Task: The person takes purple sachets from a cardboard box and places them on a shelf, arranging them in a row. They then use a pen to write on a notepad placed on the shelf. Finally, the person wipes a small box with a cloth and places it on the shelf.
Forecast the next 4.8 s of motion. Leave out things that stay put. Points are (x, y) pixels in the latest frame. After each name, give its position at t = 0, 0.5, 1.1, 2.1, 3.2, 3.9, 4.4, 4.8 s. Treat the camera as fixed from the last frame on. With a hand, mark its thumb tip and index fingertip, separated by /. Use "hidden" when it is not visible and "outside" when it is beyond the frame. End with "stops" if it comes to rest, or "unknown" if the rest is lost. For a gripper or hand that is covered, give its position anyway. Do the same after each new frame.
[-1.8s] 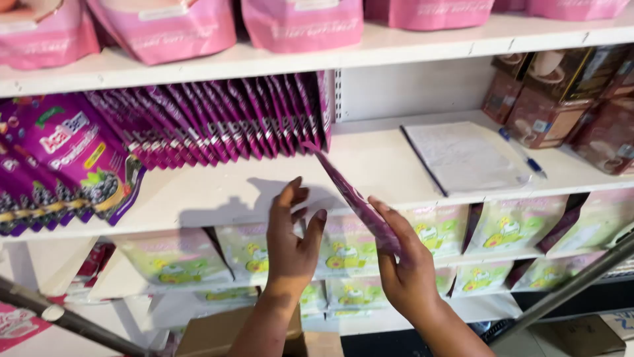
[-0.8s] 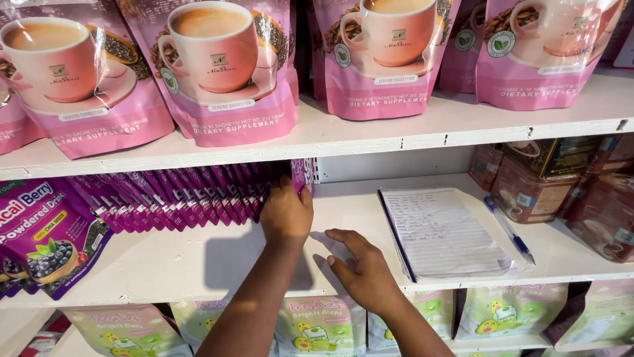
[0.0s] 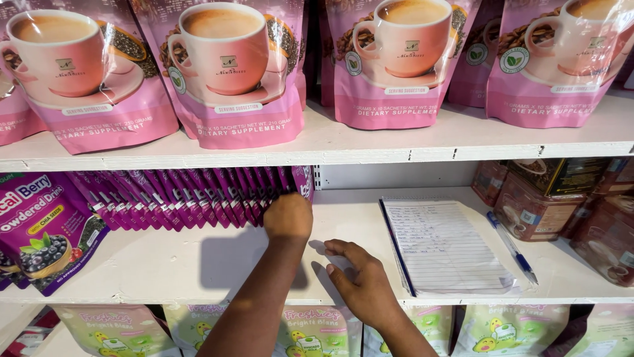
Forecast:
purple acai berry sachet: (304, 183) (299, 185) (291, 195) stops
left hand: (303, 201)/(300, 213) (303, 210)/(289, 222) outside outside outside outside outside outside
right hand: (330, 268)/(328, 244) (332, 266)/(332, 244) (259, 353)/(267, 315) outside outside outside outside outside

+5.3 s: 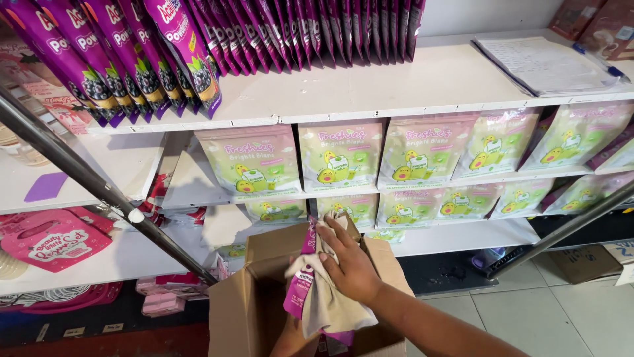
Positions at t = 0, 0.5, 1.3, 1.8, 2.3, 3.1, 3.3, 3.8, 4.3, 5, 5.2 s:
purple acai berry sachet: (312, 283) (316, 292) (304, 240) (362, 145) (322, 38) (318, 16) (322, 18) (313, 18) (318, 24) (301, 4) (301, 4)
beige cloth: (332, 293) (329, 298) (339, 319) stops
left hand: (311, 282)/(331, 273) (315, 331)/(337, 323) (291, 254)/(278, 224) (367, 205)/(339, 151) (349, 82)/(313, 37) (332, 63)/(312, 23) (335, 62)/(319, 20) (320, 49)/(303, 12) (320, 37)/outside (324, 71)/(306, 16) (327, 149)/(314, 108)
right hand: (320, 260)/(317, 230) (313, 269)/(308, 238) (360, 242)/(353, 226) (374, 212)/(376, 170) (329, 111)/(336, 62) (328, 92)/(334, 35) (328, 88)/(341, 38) (331, 96)/(334, 53) (331, 90)/(331, 66) (336, 97)/(339, 62) (341, 134)/(345, 96)

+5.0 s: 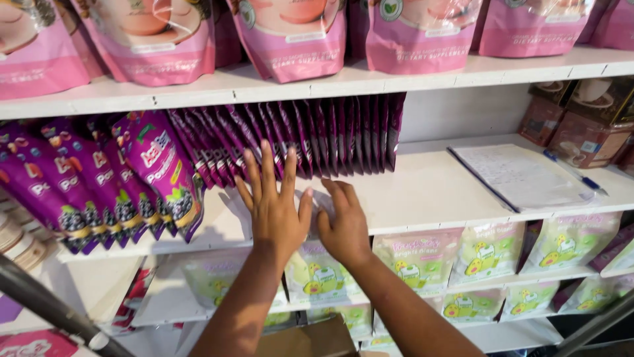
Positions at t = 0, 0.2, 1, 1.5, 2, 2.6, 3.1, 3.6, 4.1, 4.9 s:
left hand: (311, 191)/(292, 149) (315, 268)/(300, 231) outside outside outside outside outside outside outside/(308, 354) unknown
right hand: (324, 212)/(326, 180) (329, 251)/(331, 216) outside outside outside outside outside/(313, 329) outside/(323, 325) outside outside

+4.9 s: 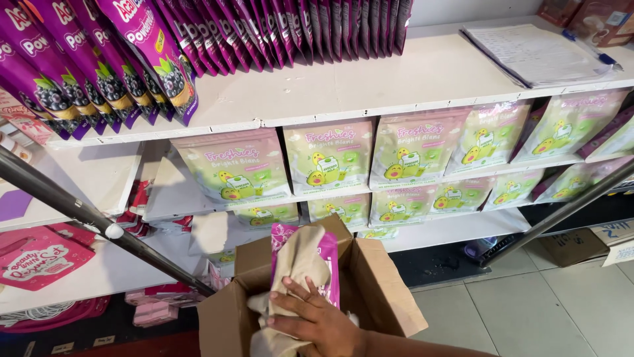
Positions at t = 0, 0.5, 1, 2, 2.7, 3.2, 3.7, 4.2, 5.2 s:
purple acai berry sachet: hidden hidden (300, 297) (301, 125) (324, 22) (339, 18) (271, 18) (254, 11) (267, 8)
beige cloth: (295, 283) (287, 288) (339, 276) hidden hidden hidden hidden hidden hidden
right hand: (301, 336)/(277, 312) (293, 345)/(268, 327) (337, 243)/(329, 219) (321, 243)/(335, 160) (327, 109)/(340, 49) (334, 85)/(358, 31) (291, 86)/(298, 29) (273, 66)/(277, 10) (272, 42)/(283, 17)

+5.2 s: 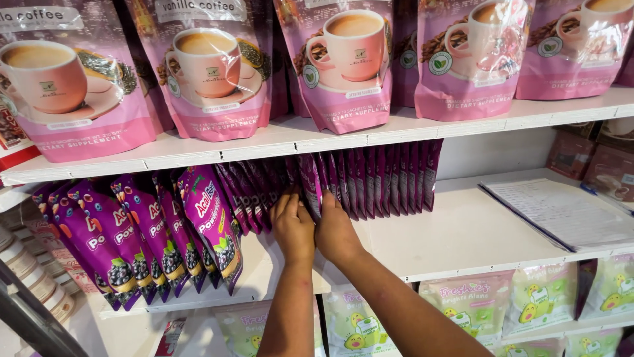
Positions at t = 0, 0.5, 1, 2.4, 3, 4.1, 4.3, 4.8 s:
purple acai berry sachet: (310, 186) (304, 190) (305, 185) (292, 187) hidden hidden hidden hidden
blue and white pen: (615, 204) (615, 204) (615, 204) (615, 204) (611, 197) (347, 213) (275, 219) (242, 220)
left hand: (299, 204)/(297, 192) (291, 209)/(273, 195) (290, 208)/(284, 202) (291, 208)/(272, 207) (291, 210)/(269, 210) (262, 235)/(240, 225) (248, 228)/(250, 227) (242, 236)/(240, 232)
right hand: (314, 212)/(323, 192) (313, 228)/(321, 192) (314, 231)/(314, 197) (430, 218)/(423, 196) (633, 221)/(625, 205) (375, 248)/(367, 229) (303, 250)/(298, 232) (261, 248)/(262, 227)

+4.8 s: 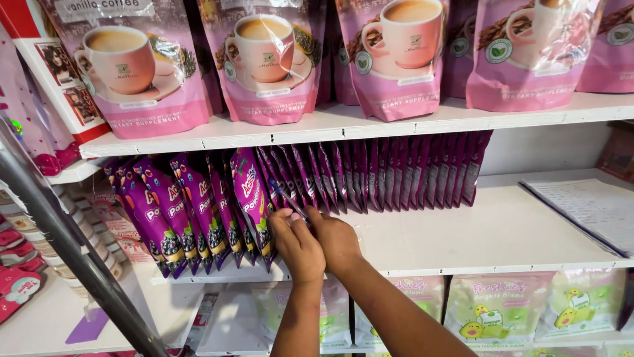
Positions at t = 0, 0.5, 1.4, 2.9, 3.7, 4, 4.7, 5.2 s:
blue and white pen: (291, 201) (295, 190) (316, 189) (352, 188) (364, 183) (365, 186) (381, 188) (402, 192)
right hand: (308, 230)/(309, 210) (315, 226)/(315, 203) (321, 221)/(324, 203) (351, 220)/(355, 210) (358, 218)/(361, 207) (360, 216)/(362, 209) (369, 214)/(368, 210) (382, 214)/(381, 209)

